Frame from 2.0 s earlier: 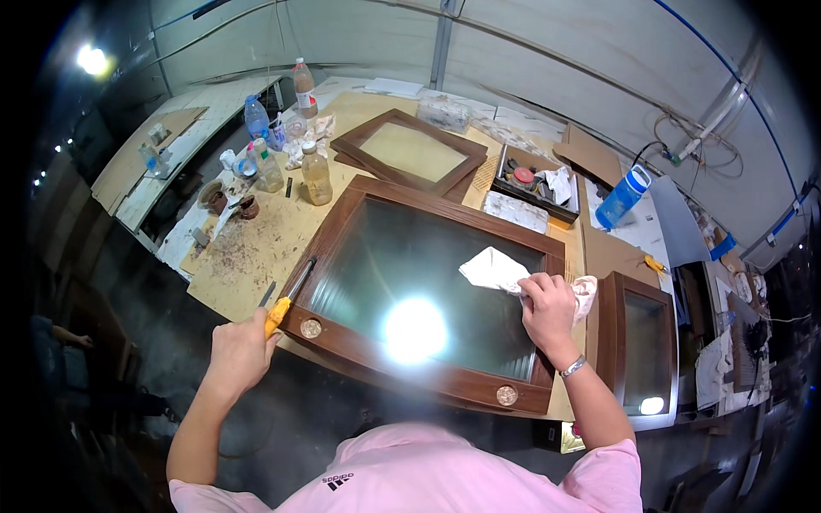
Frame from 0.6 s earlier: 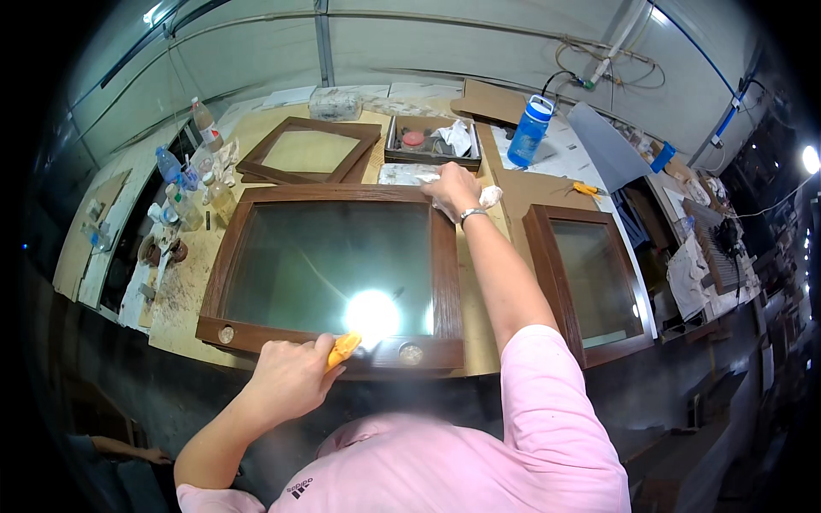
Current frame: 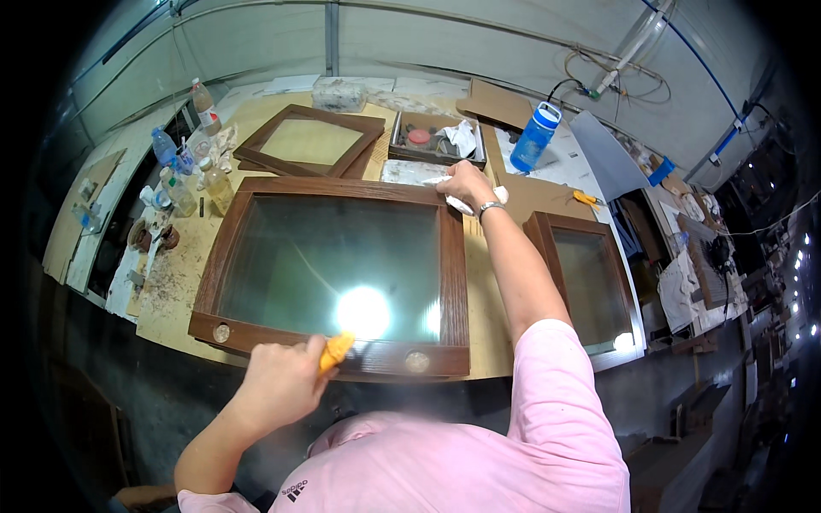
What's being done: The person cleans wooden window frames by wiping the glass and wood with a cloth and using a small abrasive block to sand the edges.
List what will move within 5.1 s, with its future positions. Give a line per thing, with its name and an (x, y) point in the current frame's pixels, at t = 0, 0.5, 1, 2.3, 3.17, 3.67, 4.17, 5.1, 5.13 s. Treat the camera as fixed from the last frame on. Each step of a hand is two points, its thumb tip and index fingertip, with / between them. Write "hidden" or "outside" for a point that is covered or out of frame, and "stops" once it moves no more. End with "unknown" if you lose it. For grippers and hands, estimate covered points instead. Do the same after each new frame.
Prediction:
yellow air blow gun: (335, 351) (336, 357) (348, 375) (307, 416) (348, 421) (346, 423) (265, 417) (311, 452) (303, 441)
stained white cloth: (467, 198) (467, 200) (466, 199) (449, 304) (464, 300) (462, 302) (443, 309) (441, 293) (440, 293)
left hand: (334, 380)/(322, 359) (333, 378)/(318, 362) (340, 398)/(331, 373) (305, 440)/(297, 411) (341, 437)/(337, 413) (342, 440)/(336, 414) (275, 436)/(266, 407) (301, 463)/(292, 441) (297, 454)/(287, 432)
right hand: (438, 191)/(449, 187) (440, 193)/(447, 188) (438, 191)/(445, 186) (444, 330)/(423, 316) (450, 344)/(441, 316) (450, 342)/(443, 311) (417, 362)/(413, 346) (429, 367)/(414, 339) (429, 368)/(415, 340)

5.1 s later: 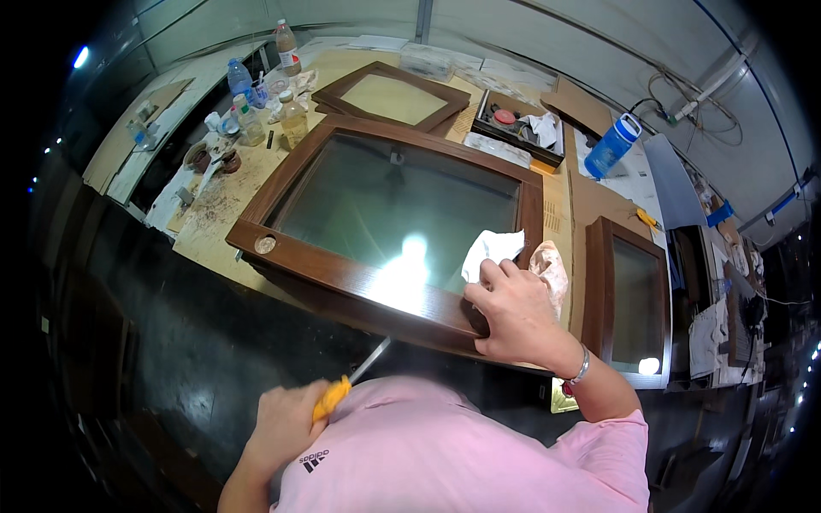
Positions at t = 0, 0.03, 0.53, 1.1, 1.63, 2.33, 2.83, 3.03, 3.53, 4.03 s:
yellow air blow gun: (331, 398) (327, 384) (251, 326) (294, 336) (238, 338) (214, 335) (219, 229) (243, 197) (247, 184) (247, 184)
stained white cloth: (516, 260) (514, 260) (519, 259) (515, 256) (510, 264) (509, 268) (477, 256) stops
large wooden frame with glass pane: (395, 218) (393, 218) (396, 214) (393, 217) (398, 219) (398, 223) (413, 229) stops
thin metal blade: (239, 254) (239, 254) (239, 254) (239, 254) (239, 254) (239, 254) (239, 254) (239, 254) (239, 254) (249, 195)
left hand: (317, 408)/(315, 382) (316, 397)/(312, 371) (266, 346)/(255, 327) (295, 354)/(285, 327) (243, 358)/(235, 340) (223, 345)/(213, 331) (219, 245)/(213, 235) (240, 213)/(235, 202) (254, 246)/(253, 236) (255, 210)/(259, 204)
right hand: (484, 333)/(478, 300) (484, 334)/(479, 301) (487, 330)/(483, 297) (492, 330)/(485, 296) (481, 335)/(478, 305) (473, 339)/(478, 306) (439, 280)/(452, 273) (440, 272)/(449, 263) stops

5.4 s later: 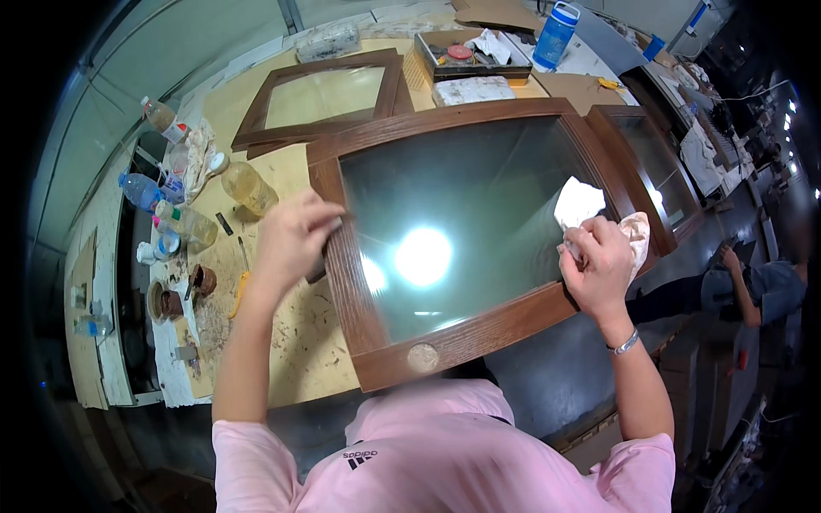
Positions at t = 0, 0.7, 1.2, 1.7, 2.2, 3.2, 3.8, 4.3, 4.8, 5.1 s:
stained white cloth: (598, 222) (596, 219) (656, 222) (637, 251) (637, 250) (635, 263) (635, 262) (633, 261) (667, 238) (682, 251)
thin metal blade: (344, 215) (309, 156) (398, 129) (544, 97) (568, 139) (612, 245) (615, 251) (617, 263) (482, 263) (440, 272)
left hand: (330, 222)/(335, 210) (298, 155)/(298, 150) (378, 140)/(385, 129) (537, 99)/(536, 96) (611, 246)/(628, 243) (602, 248)/(611, 246) (605, 255)/(615, 251) (605, 264)/(618, 260) (475, 271)/(478, 263) (437, 273)/(435, 262)
right hand: (567, 247)/(571, 237) (560, 255)/(565, 242) (653, 246)/(651, 230) (627, 263)/(634, 248) (636, 262)/(640, 250) (631, 256)/(628, 251) (632, 256)/(629, 252) (633, 254)/(629, 251) (646, 263)/(647, 250) (658, 258)/(658, 243)

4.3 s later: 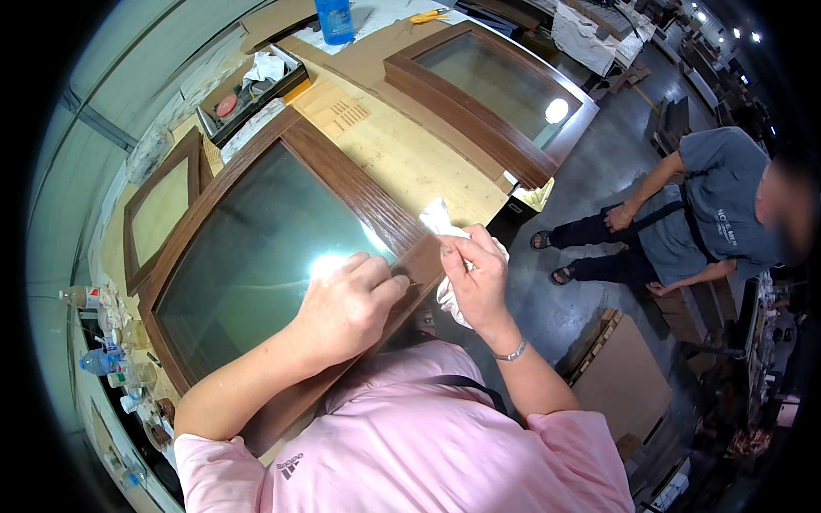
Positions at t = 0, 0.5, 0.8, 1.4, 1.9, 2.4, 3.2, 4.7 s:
stained white cloth: (450, 251) (467, 214) (512, 214) (390, 207) (373, 203) (378, 201) (377, 208) (386, 211)
thin metal blade: (408, 278) (247, 361) (235, 374) (166, 360) (174, 377) (232, 429) (157, 311) (193, 221)
left hand: (384, 294)/(397, 282) (249, 368)/(251, 358) (235, 374)/(235, 362) (180, 368)/(176, 359) (189, 390)/(182, 381) (232, 427)/(228, 418) (148, 309)/(146, 304) (190, 235)/(190, 229)
right hand: (441, 246)/(442, 240) (439, 268)/(430, 253) (472, 242)/(462, 223) (399, 193)/(391, 177) (389, 205)/(381, 189) (397, 201)/(389, 184) (395, 211)/(384, 194) (409, 214)/(402, 198)

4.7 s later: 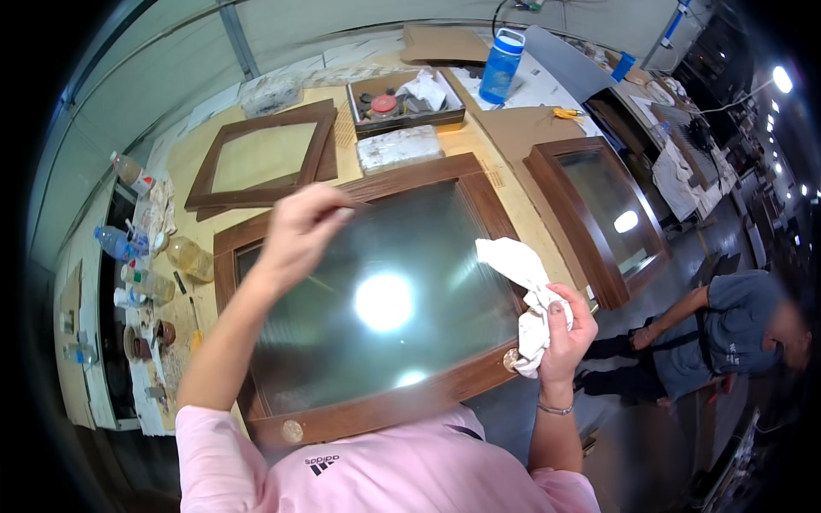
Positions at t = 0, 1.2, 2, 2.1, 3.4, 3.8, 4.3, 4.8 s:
stained white cloth: (529, 292) (220, 331) (286, 307) (293, 293) (308, 371) (333, 329) (352, 315) (353, 320)
thin metal blade: (358, 206) hidden hidden hidden (219, 381) stops
gray abrasive block: (155, 392) (155, 392) (155, 392) (155, 392) (155, 392) (155, 392) (160, 391) (154, 366)
left hand: (336, 214)/(337, 208) (250, 364)/(239, 317) (290, 353)/(297, 346) (301, 341)/(309, 331) (310, 435)/(292, 386) (181, 393)/(180, 384) (163, 392)/(155, 391) (151, 372)/(155, 366)
right hand: (546, 304)/(545, 288) (422, 388)/(418, 369) (425, 388)/(424, 387) (424, 390)/(423, 388) (346, 408)/(325, 365) (373, 370)/(341, 338) (367, 359)/(354, 324) (364, 367)/(354, 333)

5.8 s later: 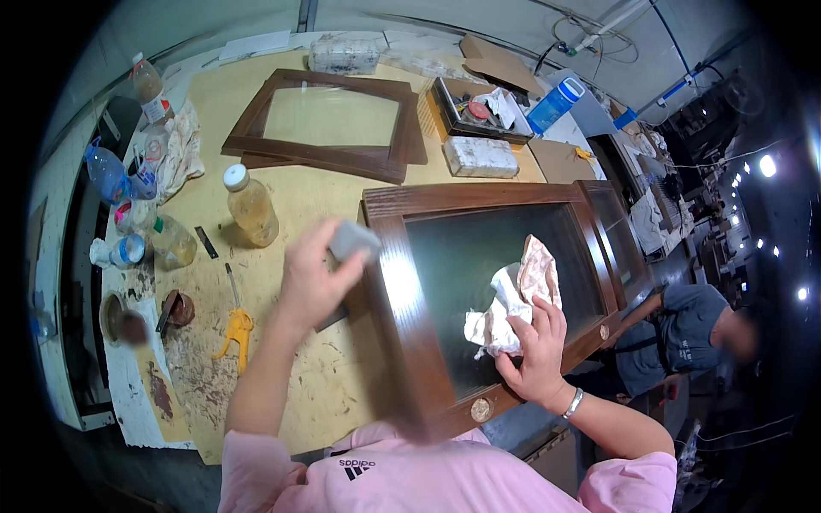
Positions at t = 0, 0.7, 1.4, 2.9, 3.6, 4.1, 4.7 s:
stained white cloth: (514, 300) (492, 223) (513, 269) (551, 323) (549, 323) (547, 323) (548, 400)
gray abrasive block: (354, 241) (348, 220) (419, 236) (405, 433) (428, 480) (481, 476) (555, 442)
left hand: (360, 249)/(350, 225) (353, 228)/(342, 202) (402, 254)/(406, 227) (388, 424)/(371, 396) (411, 479)/(395, 458) (447, 478)/(454, 464) (531, 458)/(501, 411)
right hand: (501, 353)/(510, 320) (474, 199)/(470, 185) (519, 236)/(515, 221) (545, 329)/(554, 307) (544, 332)/(553, 308) (545, 331)/(552, 308) (504, 445)/(514, 399)

